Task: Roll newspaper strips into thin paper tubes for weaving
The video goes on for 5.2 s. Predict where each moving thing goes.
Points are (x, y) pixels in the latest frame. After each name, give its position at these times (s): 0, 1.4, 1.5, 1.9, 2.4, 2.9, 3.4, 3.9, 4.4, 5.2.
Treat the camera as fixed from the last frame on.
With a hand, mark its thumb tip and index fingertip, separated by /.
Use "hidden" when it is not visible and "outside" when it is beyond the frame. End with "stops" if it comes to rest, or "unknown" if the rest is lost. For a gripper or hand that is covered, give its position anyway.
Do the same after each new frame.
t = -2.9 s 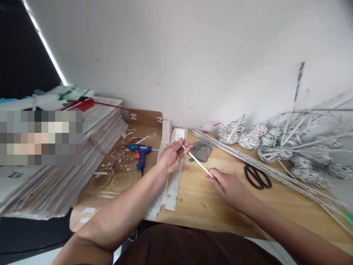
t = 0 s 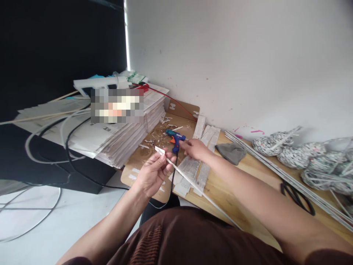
rolled white paper tube: (200, 191) (192, 183) (193, 183) (196, 184) (199, 185) (198, 185) (196, 184) (190, 185) (184, 190) (195, 184)
blue hot glue gun: (176, 138) (202, 149) (202, 150) (204, 155) (205, 157) (203, 158) (202, 158) (205, 135) (180, 133) (177, 138)
left hand: (167, 157)/(165, 151) (170, 148)/(167, 143) (172, 148)/(168, 143) (176, 149)/(171, 142) (177, 149)/(171, 143) (175, 150)/(170, 143) (173, 150)/(169, 144) (166, 152)/(161, 146) (157, 155)/(153, 153) (169, 150)/(166, 148)
right hand: (177, 142)/(183, 152) (199, 164)/(193, 158) (198, 167)/(194, 159) (199, 172)/(195, 162) (199, 173)/(196, 163) (198, 175)/(195, 167) (197, 175)/(194, 167) (199, 143)/(192, 146) (176, 132)/(174, 144) (178, 165)/(180, 171)

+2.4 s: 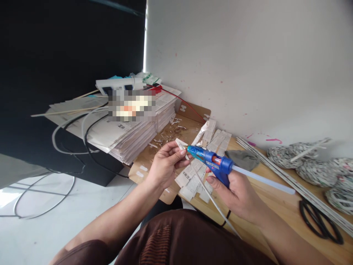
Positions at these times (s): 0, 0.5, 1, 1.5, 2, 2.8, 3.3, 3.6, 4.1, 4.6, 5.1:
rolled white paper tube: (207, 191) (206, 191) (205, 190) (198, 190) (192, 194) (204, 190) (225, 196) (229, 204) (234, 206) (236, 207) (247, 213)
blue hot glue gun: (215, 163) (213, 164) (212, 164) (215, 140) (189, 135) (186, 141) stops
left hand: (187, 151)/(181, 145) (185, 152)/(180, 145) (183, 152)/(179, 146) (175, 153)/(170, 147) (166, 156)/(162, 154) (178, 152)/(176, 149) (187, 146)/(184, 145) (192, 153)/(189, 150) (198, 157)/(197, 154) (202, 158)/(203, 155) (215, 162)/(209, 161)
right hand: (208, 179)/(205, 168) (207, 180)/(204, 172) (206, 180)/(203, 172) (210, 147)/(202, 149) (186, 134)/(182, 146) (187, 168)/(188, 174) (195, 163)/(197, 169) (202, 168)/(200, 179) (212, 177)/(208, 189) (221, 183)/(217, 196) (233, 191)/(231, 206)

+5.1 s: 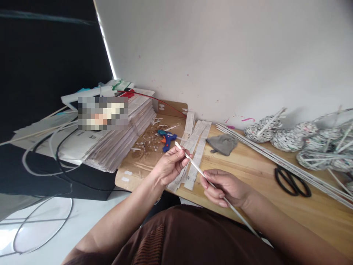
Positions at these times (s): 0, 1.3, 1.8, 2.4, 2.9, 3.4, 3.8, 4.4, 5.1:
rolled white paper tube: (216, 189) (218, 170) (216, 166) (214, 170) (220, 177) (219, 177) (217, 176) (213, 171) (213, 172)
left hand: (186, 151)/(182, 151) (191, 142)/(191, 146) (204, 150)/(206, 156) (222, 170)/(219, 171) (219, 169)/(217, 169) (215, 167)/(216, 170) stops
right hand: (204, 173)/(204, 187) (239, 188)/(237, 187) (241, 184)/(234, 185) (233, 185)/(226, 193) (230, 186)/(227, 201) (228, 184)/(228, 199) (225, 182)/(226, 196) (221, 180)/(221, 189) (220, 181)/(220, 191)

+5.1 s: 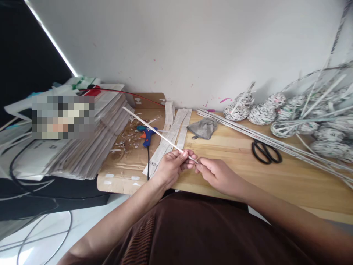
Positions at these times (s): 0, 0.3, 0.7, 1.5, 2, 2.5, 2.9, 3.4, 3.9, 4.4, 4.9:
rolled white paper tube: (190, 158) (193, 160) (192, 160) (203, 169) (198, 166) (192, 162) (191, 159) (191, 159) (186, 158) (191, 162) (187, 160)
left hand: (189, 152)/(192, 154) (189, 153)/(192, 154) (188, 153)/(191, 154) (187, 153)/(190, 153) (186, 152)/(188, 153) (191, 156)/(191, 154) (186, 152)/(186, 150) (188, 154)/(188, 154) (193, 159)/(191, 157) (196, 165)/(193, 159) (193, 161)/(191, 159)

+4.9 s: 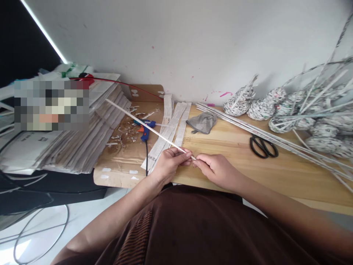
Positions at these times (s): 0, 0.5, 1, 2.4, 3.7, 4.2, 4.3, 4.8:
left hand: (193, 155)/(190, 153) (191, 152)/(190, 152) (190, 152)/(188, 152) (189, 152)/(187, 154) (190, 154)/(188, 156) (186, 150)/(185, 152) stops
right hand: (195, 162)/(200, 170) (193, 162)/(198, 169) (193, 161)/(198, 169) (193, 156)/(192, 171) (190, 159)/(191, 172) (191, 161)/(195, 168) (192, 160)/(195, 170) (192, 156)/(194, 168)

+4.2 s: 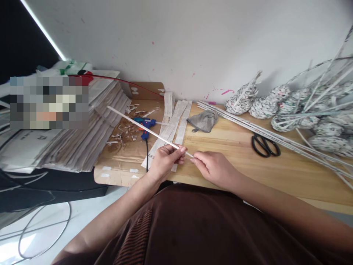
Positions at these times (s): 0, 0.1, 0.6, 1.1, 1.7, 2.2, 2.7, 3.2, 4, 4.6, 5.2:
rolled white paper tube: (189, 155) (190, 155) (192, 157) (192, 157) (190, 155) (195, 158) (192, 154) (191, 152) (192, 154) (194, 157) (197, 158)
right hand: (192, 160)/(196, 167) (192, 159)/(196, 169) (192, 155)/(195, 167) (191, 156)/(196, 167) (190, 156)/(194, 166) (190, 153)/(194, 166) (190, 154)/(194, 164) (190, 155)/(194, 160) (192, 153)/(193, 164) stops

